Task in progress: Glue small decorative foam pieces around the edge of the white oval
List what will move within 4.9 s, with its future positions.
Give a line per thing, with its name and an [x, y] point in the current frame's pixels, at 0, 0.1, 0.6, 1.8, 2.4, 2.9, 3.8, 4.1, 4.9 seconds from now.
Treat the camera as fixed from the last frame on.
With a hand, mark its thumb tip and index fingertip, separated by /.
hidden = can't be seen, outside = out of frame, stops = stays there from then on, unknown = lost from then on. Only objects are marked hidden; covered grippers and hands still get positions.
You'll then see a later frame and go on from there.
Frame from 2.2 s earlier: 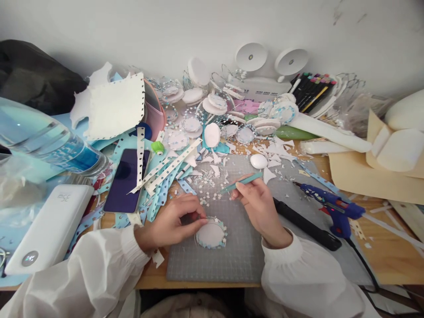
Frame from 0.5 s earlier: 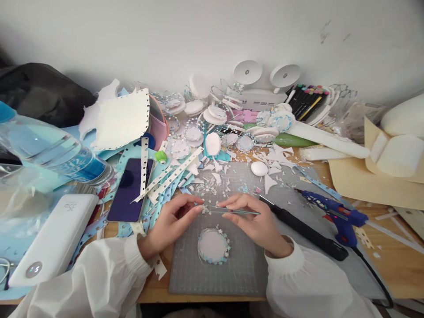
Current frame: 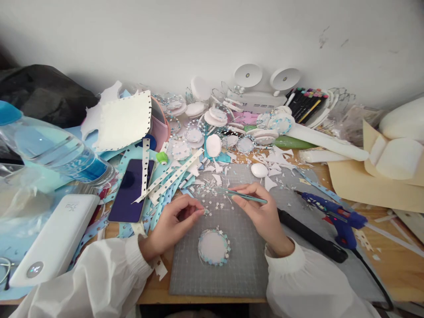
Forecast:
teal tweezers: [246, 197] [243, 196] [223, 192] [231, 203] [232, 197] [222, 195] [230, 196] [230, 202] [231, 202]
left hand: [202, 209]/[202, 211] [203, 209]/[203, 211] [192, 201]/[195, 197] [199, 210]/[203, 209] [196, 205]/[196, 208] [182, 193]/[189, 207] [200, 206]/[201, 203] [202, 211]/[204, 216] [202, 208]/[204, 214]
right hand: [234, 197]/[240, 198] [232, 195]/[236, 196] [216, 191]/[217, 194] [224, 204]/[230, 208] [224, 197]/[229, 200] [212, 194]/[213, 195] [225, 196]/[231, 199] [222, 205]/[229, 206] [224, 204]/[231, 206]

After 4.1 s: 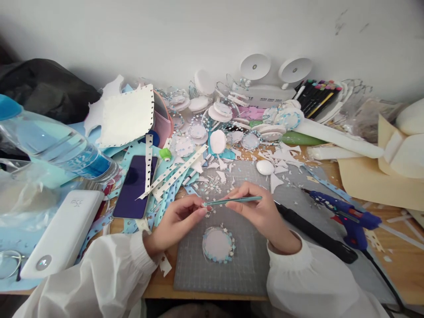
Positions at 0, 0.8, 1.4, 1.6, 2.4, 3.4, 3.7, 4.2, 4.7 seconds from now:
teal tweezers: [235, 201] [236, 201] [251, 190] [256, 190] [189, 237] [182, 242] [183, 244] [185, 247] [188, 247]
blue hot glue gun: [347, 214] [347, 214] [347, 214] [347, 214] [347, 214] [376, 218] [384, 219] [285, 202] [261, 204]
tiny decorative foam piece: [205, 205] [204, 204] [221, 188] [223, 187] hidden hidden hidden hidden [209, 212]
left hand: [207, 209]/[208, 214] [206, 206]/[209, 213] [201, 207]/[204, 211] [199, 204]/[201, 208] [197, 208]/[199, 222] [198, 218]/[189, 230] [199, 220]/[189, 230] [202, 224]/[192, 233] [204, 226]/[188, 233]
right hand: [227, 204]/[234, 204] [229, 203]/[237, 204] [243, 189]/[248, 192] [245, 190]/[251, 194] [236, 243]/[236, 246] unknown

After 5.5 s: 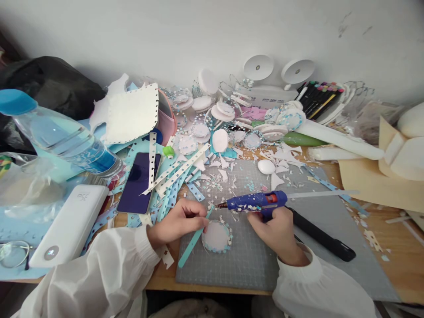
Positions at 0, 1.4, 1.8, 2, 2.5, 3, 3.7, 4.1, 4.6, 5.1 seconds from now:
teal tweezers: [193, 242] [193, 243] [196, 242] [199, 239] [235, 220] [236, 194] stops
blue hot glue gun: [260, 203] [351, 214] stops
tiny decorative foam piece: [213, 208] [211, 210] hidden hidden hidden [221, 214] stops
left hand: [210, 221]/[200, 234] [209, 221]/[204, 234] [209, 216]/[207, 231] [207, 212]/[207, 225] [207, 201]/[202, 221] [211, 219]/[206, 226] [213, 218]/[207, 227] [212, 219]/[206, 226] stops
right hand: [254, 210]/[267, 225] [341, 222]/[348, 224] [326, 258]/[326, 253] [247, 237]/[233, 225] [227, 213]/[218, 213] [231, 194]/[231, 198] [229, 197]/[228, 201] [229, 197]/[228, 201] [230, 195]/[231, 199] [231, 194]/[230, 197]

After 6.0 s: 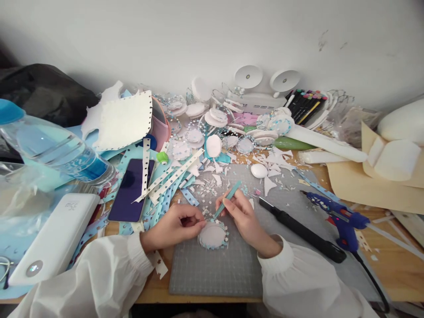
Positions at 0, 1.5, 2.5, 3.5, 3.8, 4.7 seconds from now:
teal tweezers: [227, 201] [238, 202] [240, 204] [236, 205] stops
left hand: [205, 224]/[201, 230] [198, 200]/[205, 205] [205, 210]/[204, 214] [205, 214]/[206, 216] stops
right hand: [224, 199]/[223, 204] [225, 202]/[231, 205] [229, 205]/[239, 206] [225, 207]/[233, 207] stops

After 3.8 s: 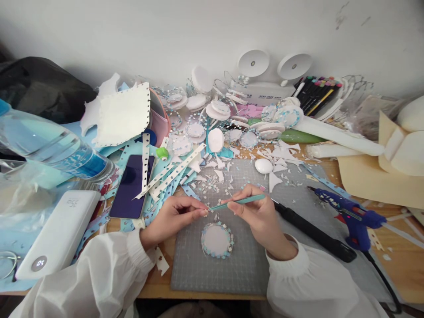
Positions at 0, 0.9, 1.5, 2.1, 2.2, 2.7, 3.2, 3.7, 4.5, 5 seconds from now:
teal tweezers: [238, 202] [237, 202] [237, 202] [236, 202] [236, 202] [237, 201] [237, 202] [237, 203] [201, 274] [180, 248]
left hand: [206, 211]/[208, 212] [206, 213]/[208, 214] [207, 214]/[208, 215] [207, 215]/[208, 216] [208, 215]/[208, 216] [208, 215]/[207, 217] [206, 212]/[207, 214] [207, 215]/[207, 217] [205, 221]/[188, 240] [204, 219]/[192, 236]
right hand: [229, 204]/[236, 203] [228, 205]/[236, 203] [228, 205]/[234, 203] [228, 204]/[235, 202] [227, 204]/[234, 202] [229, 201]/[235, 201] [228, 203]/[236, 203] [228, 203]/[235, 204] [201, 249]/[195, 251] unknown

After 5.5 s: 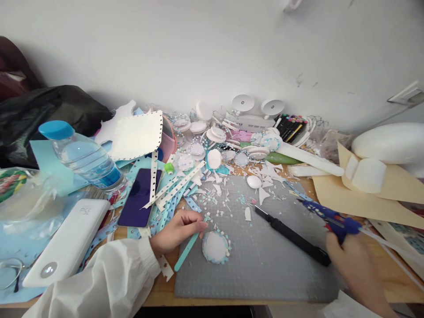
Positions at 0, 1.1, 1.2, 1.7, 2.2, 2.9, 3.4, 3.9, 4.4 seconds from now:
blue hot glue gun: hidden [251, 209] [251, 209] [249, 209] [247, 207] [247, 208] [252, 207] [323, 218] [317, 219]

